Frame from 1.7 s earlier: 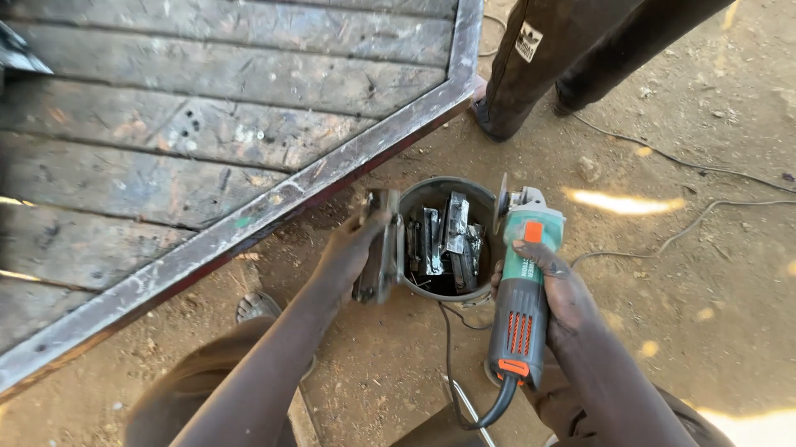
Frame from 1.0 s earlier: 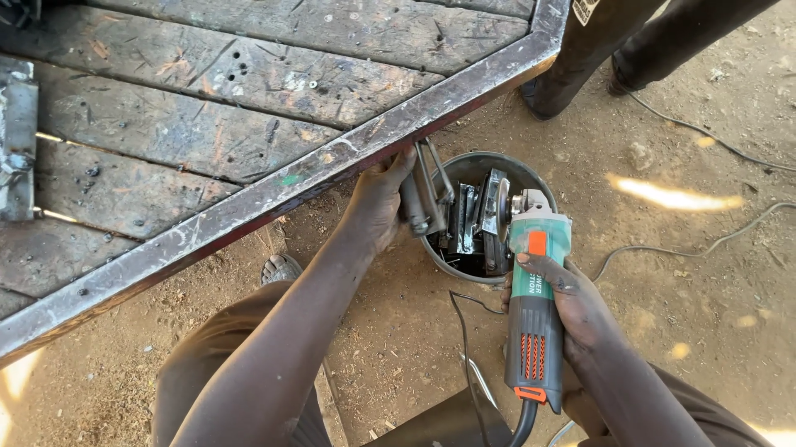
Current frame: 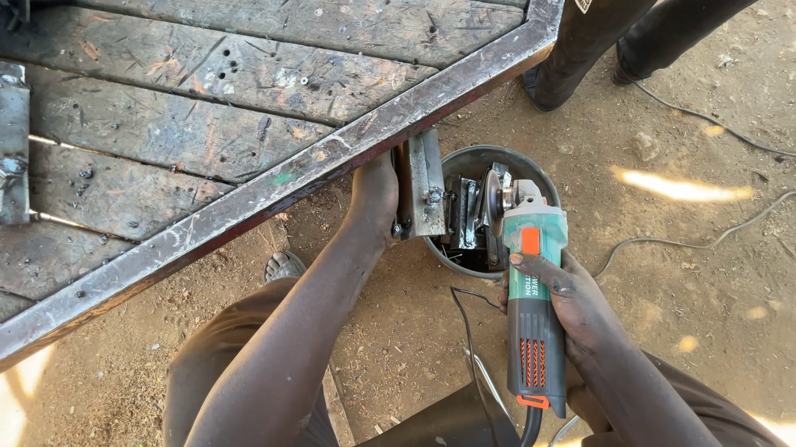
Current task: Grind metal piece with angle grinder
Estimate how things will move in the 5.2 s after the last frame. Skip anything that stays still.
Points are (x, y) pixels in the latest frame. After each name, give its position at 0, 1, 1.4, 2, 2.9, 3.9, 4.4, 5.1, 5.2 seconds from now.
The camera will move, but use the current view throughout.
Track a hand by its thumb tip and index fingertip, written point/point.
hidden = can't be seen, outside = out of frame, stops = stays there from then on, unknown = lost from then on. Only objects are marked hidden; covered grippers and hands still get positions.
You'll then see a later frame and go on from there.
teal and black angle grinder: (532, 288) (526, 287) (520, 286) (517, 288) (517, 256) (514, 254) (559, 227) stops
welded steel latch piece: (420, 184) (430, 183) (426, 184) (429, 192) (421, 206) (420, 210) (446, 229) (443, 233) (441, 235)
left hand: (417, 141)/(436, 161) (411, 144)/(432, 164) (411, 143)/(429, 168) (416, 146)/(438, 173) (409, 176)/(427, 191) (410, 173)/(426, 196) (449, 179)/(452, 213) (448, 184)/(456, 206) (446, 187)/(462, 212)
right hand: (508, 260)/(520, 256) (497, 279)/(512, 242) (488, 291)/(506, 245) (488, 296)/(503, 245) (503, 293)/(540, 238) (506, 289)/(535, 240) (533, 254)/(580, 212) stops

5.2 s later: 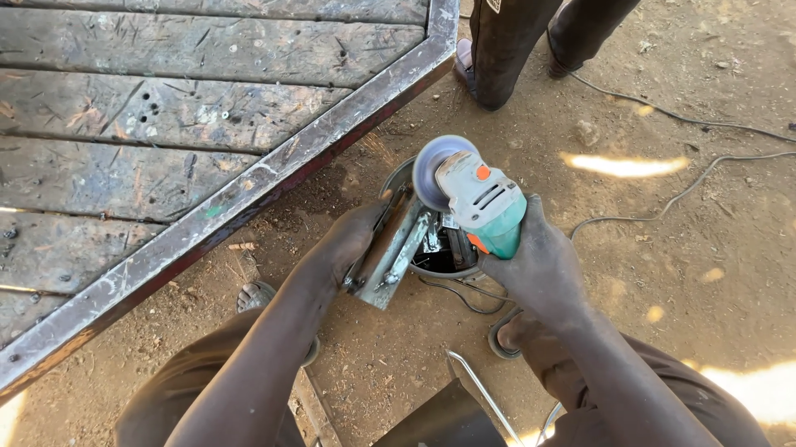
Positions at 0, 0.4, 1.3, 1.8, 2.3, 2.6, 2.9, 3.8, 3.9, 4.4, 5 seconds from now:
teal and black angle grinder: (495, 226) (504, 224) (496, 228) (493, 230) (471, 252) (464, 268) (454, 292) (452, 297) (452, 299) (456, 306) (459, 304)
welded steel latch piece: (389, 248) (378, 236) (384, 210) (386, 217) (371, 200) (350, 200) (342, 197) (333, 195) (334, 197) (340, 194) (344, 193)
left hand: (386, 202)/(407, 223) (383, 187)/(393, 223) (359, 166)/(376, 195) (372, 166)/(388, 205) (341, 166)/(359, 183) (326, 159)/(344, 174) (315, 155)/(334, 169) stops
right hand: (481, 253)/(516, 207) (478, 250)/(517, 209) (458, 247)/(499, 209) (458, 248)/(497, 209) (447, 277)/(474, 227) (440, 301)/(462, 246) (436, 326)/(436, 253) (446, 330)/(435, 272) (445, 330)/(435, 271) (438, 336)/(428, 263) (441, 335)/(432, 265)

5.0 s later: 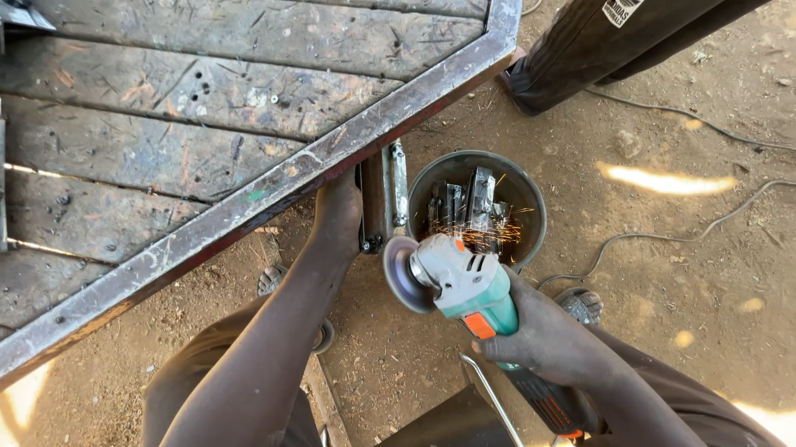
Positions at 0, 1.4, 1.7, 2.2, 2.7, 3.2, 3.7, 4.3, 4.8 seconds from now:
teal and black angle grinder: (493, 315) (534, 233) (515, 247) (496, 260) (496, 254) (488, 263) (480, 276) (503, 258) (511, 250)
welded steel latch piece: (382, 190) (439, 243) (430, 239) (424, 227) (423, 217) (410, 196) (389, 189) (387, 179) (397, 182)
left hand: (355, 154)/(372, 166) (410, 193)/(452, 218) (391, 191)/(446, 216) (376, 184)/(414, 192) (377, 167)/(391, 172) (360, 152)/(378, 155) (387, 162)/(385, 160) (359, 163)/(356, 170) (371, 148)/(372, 164)
right hand: (473, 346)/(466, 271) (527, 267)/(559, 230) (515, 283)/(541, 244) (506, 298)/(524, 254) (506, 296)/(525, 245) (495, 308)/(513, 258) (493, 312)/(503, 261) (508, 302)/(529, 255) (512, 290)/(533, 245)

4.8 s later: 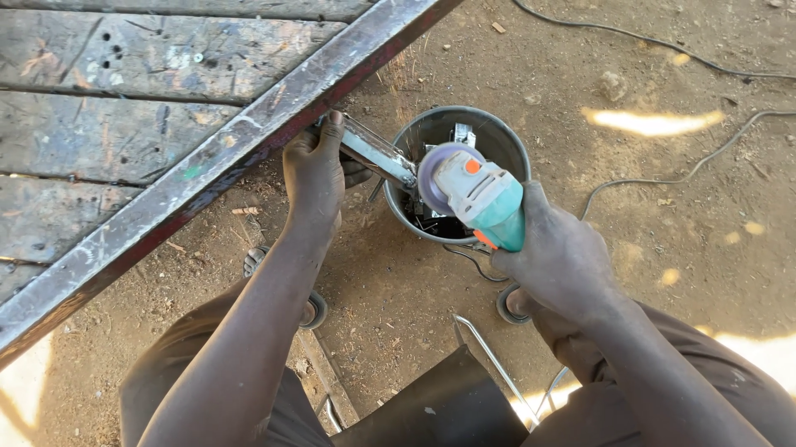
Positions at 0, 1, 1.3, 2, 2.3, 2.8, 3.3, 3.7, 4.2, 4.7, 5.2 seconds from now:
teal and black angle grinder: (499, 215) (504, 218) (489, 223) (488, 229) (492, 230) (500, 222) (481, 240) (523, 229) (536, 217) (521, 204) (524, 204)
welded steel latch piece: (372, 151) (362, 146) (369, 148) (372, 151) (373, 150) (363, 143) (364, 142) (360, 132) (382, 175) (408, 185) (408, 189)
left hand: (338, 116)/(342, 134) (316, 130)/(319, 143) (334, 118)/(340, 135) (334, 118)/(346, 138) (333, 123)/(342, 141) (325, 126)/(325, 159) (326, 117)/(321, 121) (338, 132)/(335, 126) (394, 175)/(388, 162) (412, 199)/(413, 183) (405, 211)/(413, 195)
right hand: (502, 257)/(521, 207) (499, 261)/(522, 212) (486, 267)/(508, 218) (486, 270)/(509, 222) (487, 269)/(510, 222) (487, 266)/(523, 223) (484, 278)/(508, 239) (498, 253)/(513, 206) (511, 231)/(541, 193) (503, 237)/(542, 203) (499, 237)/(543, 199)

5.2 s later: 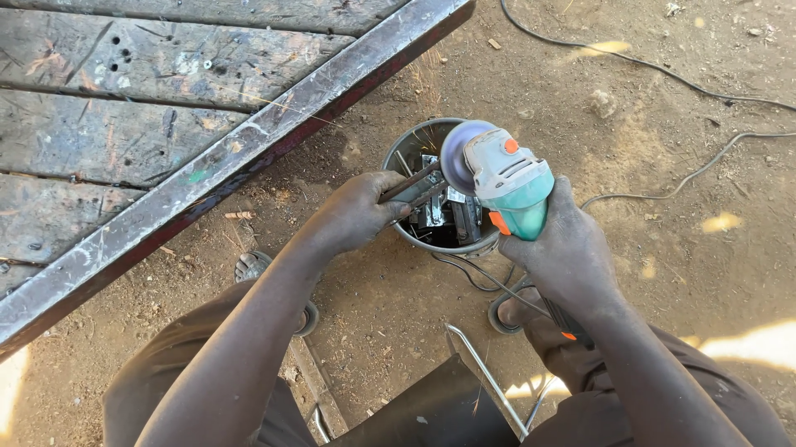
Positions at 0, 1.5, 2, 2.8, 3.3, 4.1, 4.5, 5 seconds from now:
teal and black angle grinder: (521, 206) (521, 236) (530, 227) (554, 222) (544, 222) (482, 273) (480, 272) (469, 254)
welded steel latch piece: (409, 190) (395, 173) (392, 178) (410, 216) (425, 225) (378, 215) stops
left hand: (406, 211)/(413, 196) (387, 191)/(393, 169) (399, 157)/(376, 164) (396, 216)/(384, 211) (433, 246)/(402, 210) (353, 168)/(376, 200) (360, 160)/(385, 196) (361, 169)/(382, 187)
right hand: (497, 237)/(539, 203) (486, 265)/(495, 218) (499, 244)/(518, 205) (516, 222)/(540, 191) (515, 224)/(540, 189) (445, 293)/(460, 241) (456, 302)/(462, 237) (463, 288)/(486, 230)

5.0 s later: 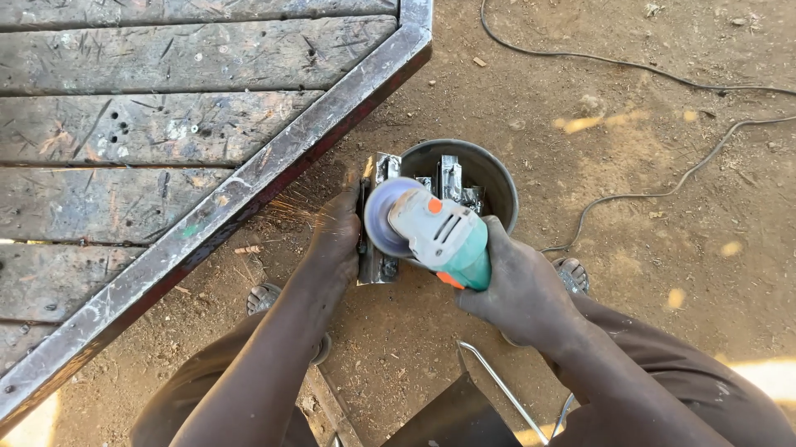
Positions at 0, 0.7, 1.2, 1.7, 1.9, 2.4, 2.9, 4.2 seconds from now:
teal and black angle grinder: (463, 257) (508, 211) (509, 208) (470, 247) (475, 237) (465, 260) (460, 281) (527, 228)
welded steel latch piece: (376, 223) (401, 236) (404, 236) (380, 212) (378, 214) (364, 201) (336, 195) (376, 222)
left hand: (356, 187)/(378, 202) (383, 188)/(402, 212) (388, 187)/(406, 211) (360, 180)/(382, 194) (357, 176)/(376, 193) (347, 162)/(362, 182) (329, 154)/(350, 170) (345, 184)/(375, 205)
right hand: (460, 290)/(477, 233) (482, 240)/(522, 200) (483, 238)/(523, 205) (467, 282)/(489, 231) (470, 278)/(490, 225) (468, 295)/(486, 234) (458, 322)/(472, 265) (496, 251)/(524, 198)

